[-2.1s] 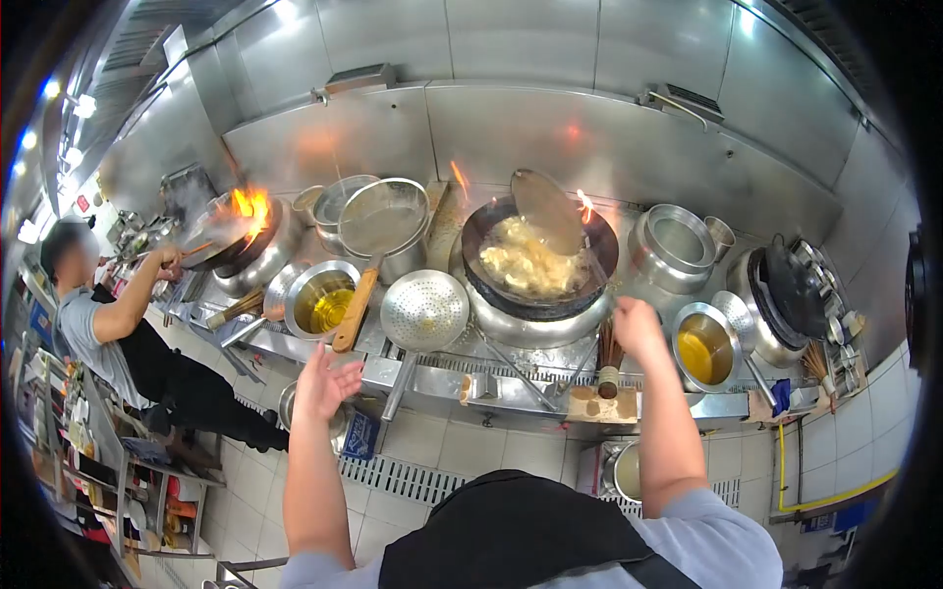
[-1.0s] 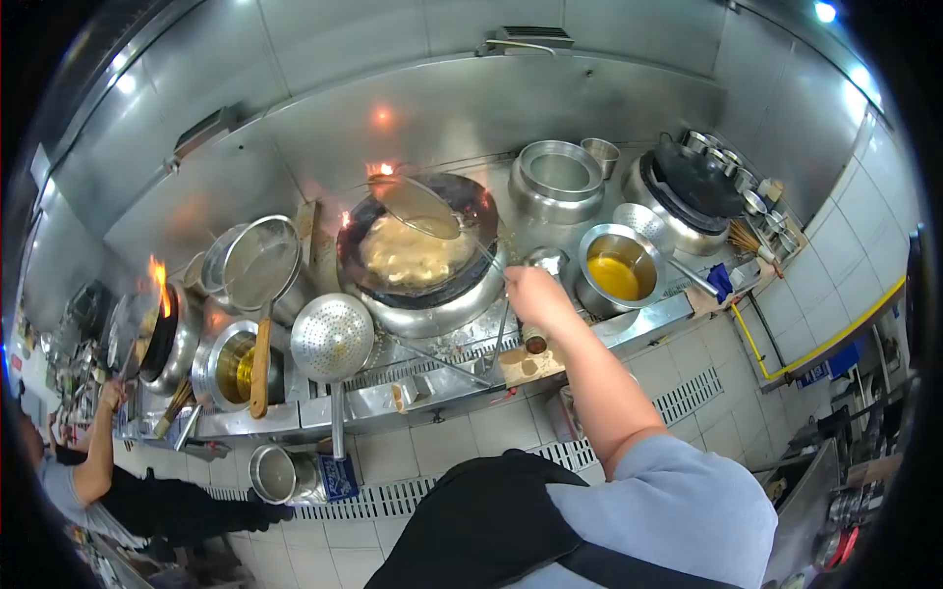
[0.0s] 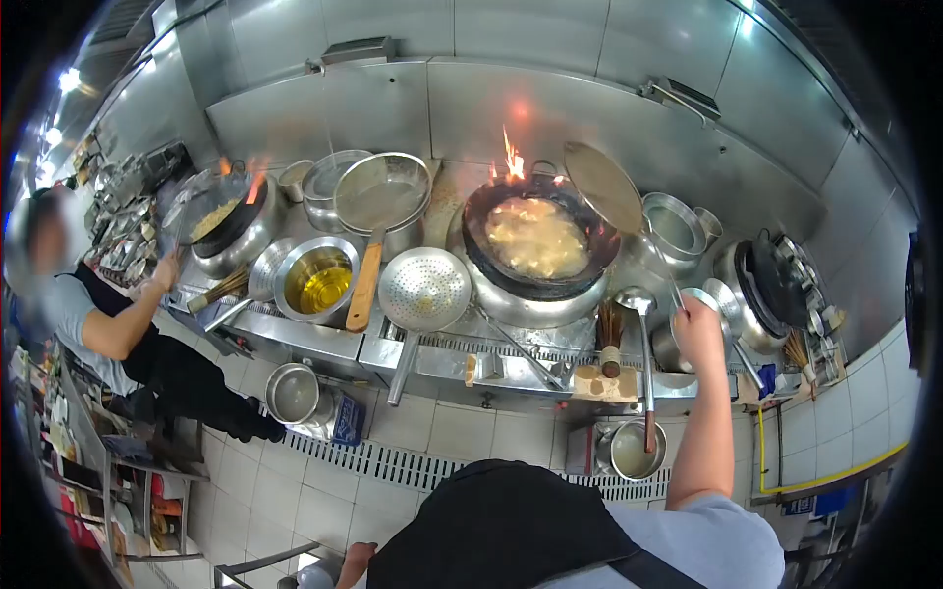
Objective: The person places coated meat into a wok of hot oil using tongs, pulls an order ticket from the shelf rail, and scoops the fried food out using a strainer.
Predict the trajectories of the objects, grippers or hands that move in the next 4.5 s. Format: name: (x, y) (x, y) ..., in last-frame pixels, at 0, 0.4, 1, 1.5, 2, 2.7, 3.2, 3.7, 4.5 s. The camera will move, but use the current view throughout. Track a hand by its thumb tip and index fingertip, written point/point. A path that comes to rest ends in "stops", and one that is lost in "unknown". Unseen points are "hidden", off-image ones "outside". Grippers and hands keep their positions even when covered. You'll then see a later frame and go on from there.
wire mesh skimmer: (604, 188) (635, 256) (665, 249) (579, 184) (561, 197) (539, 229) stops
steel bowl for pale food chunks: hidden hidden hidden hidden hidden outside outside outside (517, 585)
left hand: (378, 548)/(375, 547) (366, 521)/(364, 524) (362, 508)/(365, 513) (360, 541)/(364, 550) outside (481, 582)/(486, 587) outside outside outside
right hand: (684, 308)/(682, 304) (708, 387)/(707, 373) (721, 388)/(722, 378) (661, 327)/(650, 330) (598, 258)/(599, 247) (548, 465)/(530, 466) (522, 535)/(503, 537) outside (538, 562)/(525, 564)

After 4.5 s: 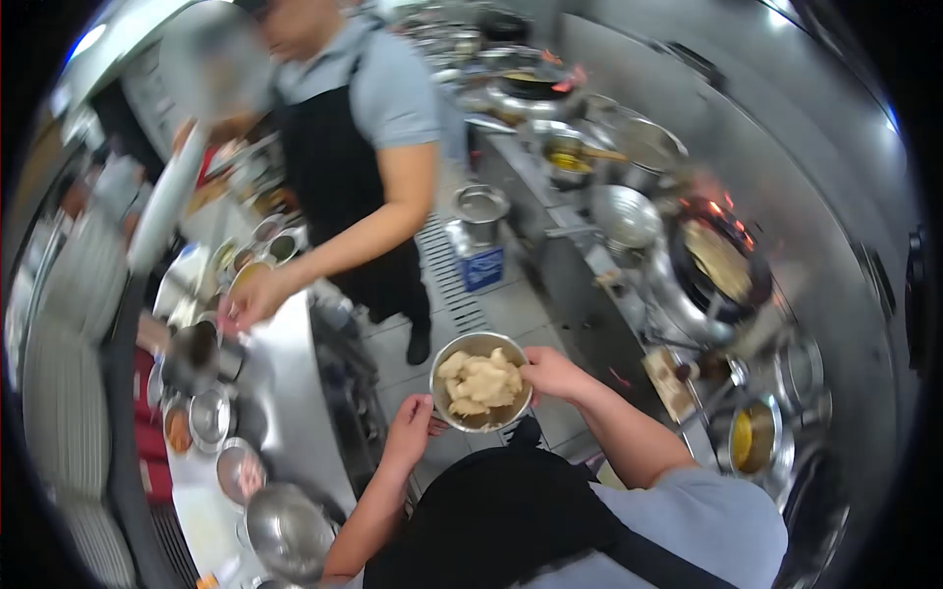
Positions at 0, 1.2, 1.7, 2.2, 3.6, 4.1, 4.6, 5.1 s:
steel bowl for pale food chunks: (482, 381) (655, 187) (663, 196) (647, 221) (726, 203) (775, 169) (648, 208) (559, 259)
left hand: (430, 397)/(435, 399) (650, 174)/(655, 182) (664, 185)/(658, 171) (630, 207)/(631, 215) (712, 193)/(711, 188) (757, 164)/(770, 153) (619, 193)/(623, 173) (524, 249)/(526, 237)
right hand: (521, 371)/(510, 369) (651, 177)/(657, 164) (678, 242)/(683, 238) (702, 318)/(719, 305) (699, 333)/(714, 323) (714, 313)/(725, 306) (717, 330)/(726, 317) (701, 335)/(723, 312)

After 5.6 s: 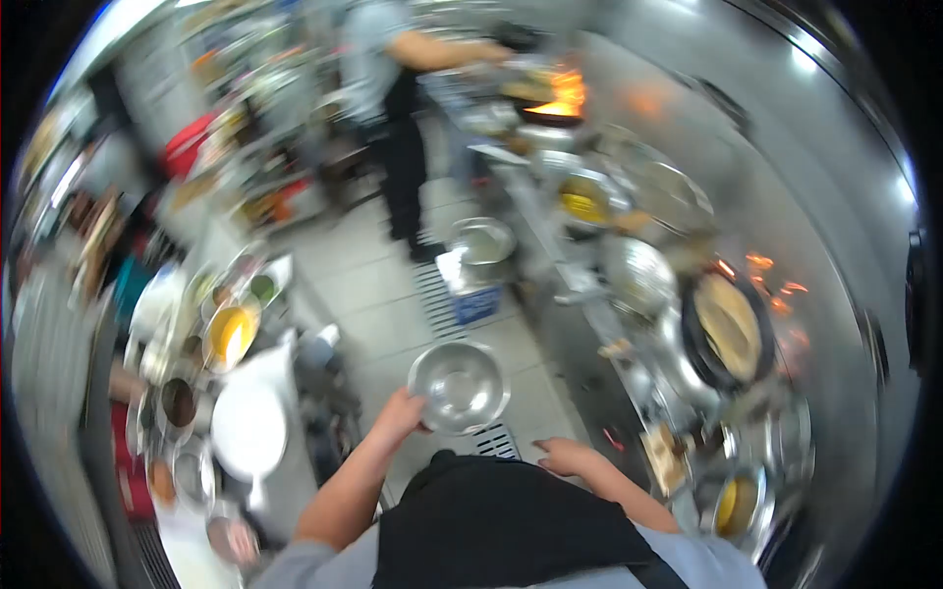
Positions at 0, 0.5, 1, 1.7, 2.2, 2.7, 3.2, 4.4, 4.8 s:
steel bowl for pale food chunks: (458, 387) (410, 475) (225, 516) (200, 575) outside outside hidden hidden hidden
steel bowl of raw pink meat: (231, 535) (231, 535) (231, 535) (231, 535) (231, 535) (231, 535) (233, 535) (261, 543) (293, 551)
left hand: (426, 397)/(434, 394) (406, 494)/(404, 487) (230, 538)/(235, 531) outside/(217, 587) outside outside outside outside outside
right hand: (539, 463)/(536, 445) (532, 456)/(521, 440) (531, 469)/(520, 453) (492, 493)/(488, 477) (420, 487)/(409, 474) (372, 524)/(375, 521) (247, 519)/(251, 516) (290, 512)/(298, 513) (325, 517)/(334, 520)

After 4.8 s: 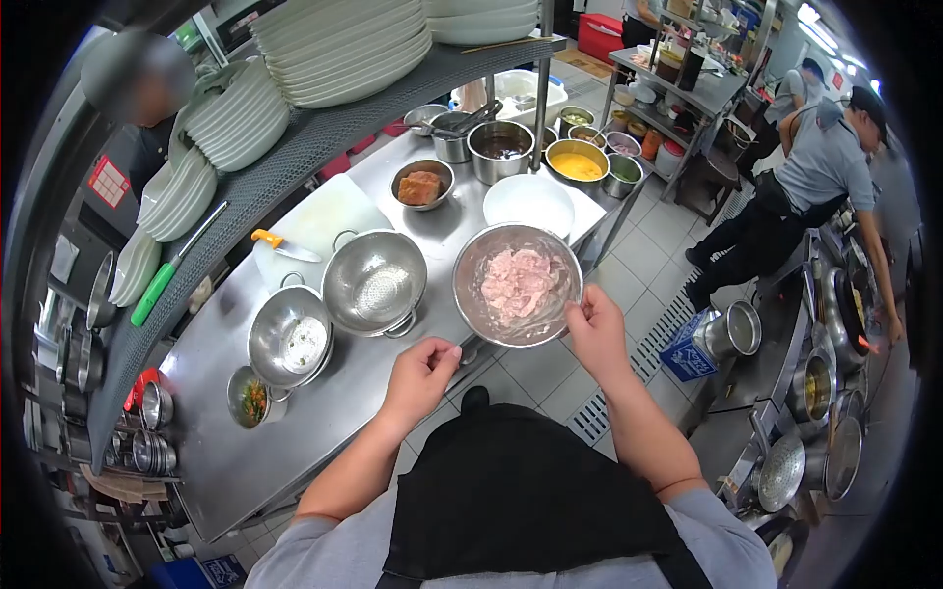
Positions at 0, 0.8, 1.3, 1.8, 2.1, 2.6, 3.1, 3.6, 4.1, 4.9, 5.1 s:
steel bowl of raw pink meat: (517, 286) (512, 263) (439, 232) stops
beige towel: (130, 490) (130, 490) (130, 490) (130, 490) (130, 490) (130, 490) (119, 475) (111, 483) (123, 485) stops
left hand: (456, 351)/(456, 354) (404, 363)/(389, 347) (392, 358)/(389, 344) (328, 371)/(326, 356) (318, 471)/(313, 454) (106, 506)/(104, 501) (116, 487)/(113, 485) (135, 499)/(135, 488) (141, 492)/(147, 496) (104, 150)/(110, 151) (111, 146)/(114, 146)
right hand: (569, 303)/(572, 311) (551, 282)/(549, 283) (499, 283)/(498, 286) (518, 363)/(519, 367) (496, 386)/(496, 387) (340, 451)/(340, 441) (123, 483)/(117, 465) (127, 500)/(126, 492) (150, 470)/(142, 466) (191, 254)/(186, 236) (192, 255)/(187, 236)

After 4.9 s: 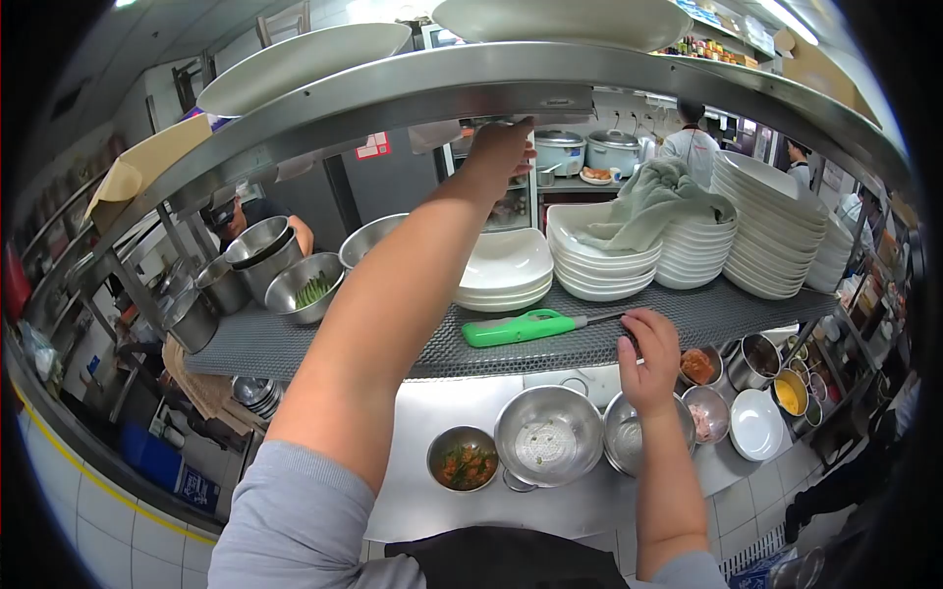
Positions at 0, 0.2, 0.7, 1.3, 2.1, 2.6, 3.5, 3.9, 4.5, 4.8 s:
left hand: (529, 126)/(529, 133) (522, 128)/(523, 131) (495, 132)/(500, 136) (490, 133)/(490, 131) (492, 120)/(494, 130) (553, 133)/(557, 133) (555, 197)/(553, 191) (309, 526)/(315, 513) outside outside
right hand: (623, 342)/(630, 322) (621, 343)/(630, 322) (622, 342)/(630, 323) (621, 341)/(630, 325) (621, 341)/(629, 324) (622, 343)/(631, 325) (626, 342)/(629, 325) (474, 445)/(460, 413) outside outside

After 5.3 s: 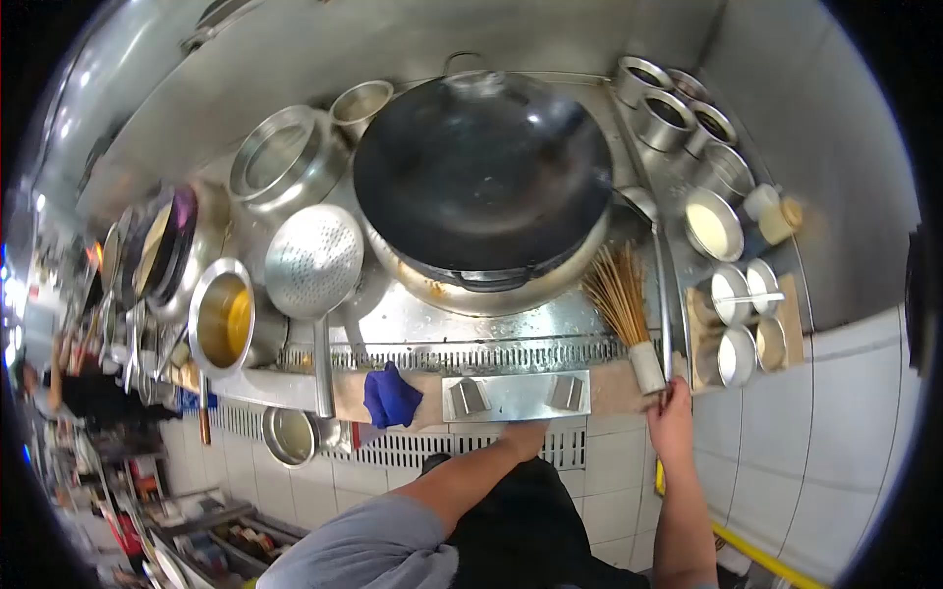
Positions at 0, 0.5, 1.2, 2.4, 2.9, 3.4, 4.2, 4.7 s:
long steel ladle with wooden grip: (659, 280) (695, 120) (243, 177) (349, 167) (224, 148) (224, 170) (469, 139) (239, 105)
black wok: (482, 171) (482, 171) (482, 171) (482, 171) (482, 171) (482, 171) (477, 165) (410, 221)
left hand: (538, 431)/(542, 420) (437, 458)/(435, 452) (379, 555)/(382, 555) (314, 499)/(316, 500) (319, 538)/(324, 539) (291, 547)/(299, 550) (527, 293)/(510, 282) (389, 414)/(377, 393)
right hand: (662, 405)/(676, 381) (703, 362)/(708, 317) (269, 201)/(274, 199) (410, 204)/(416, 211) (245, 189)/(251, 188) (226, 158)/(233, 162) (555, 209)/(561, 210) (284, 148)/(287, 143)

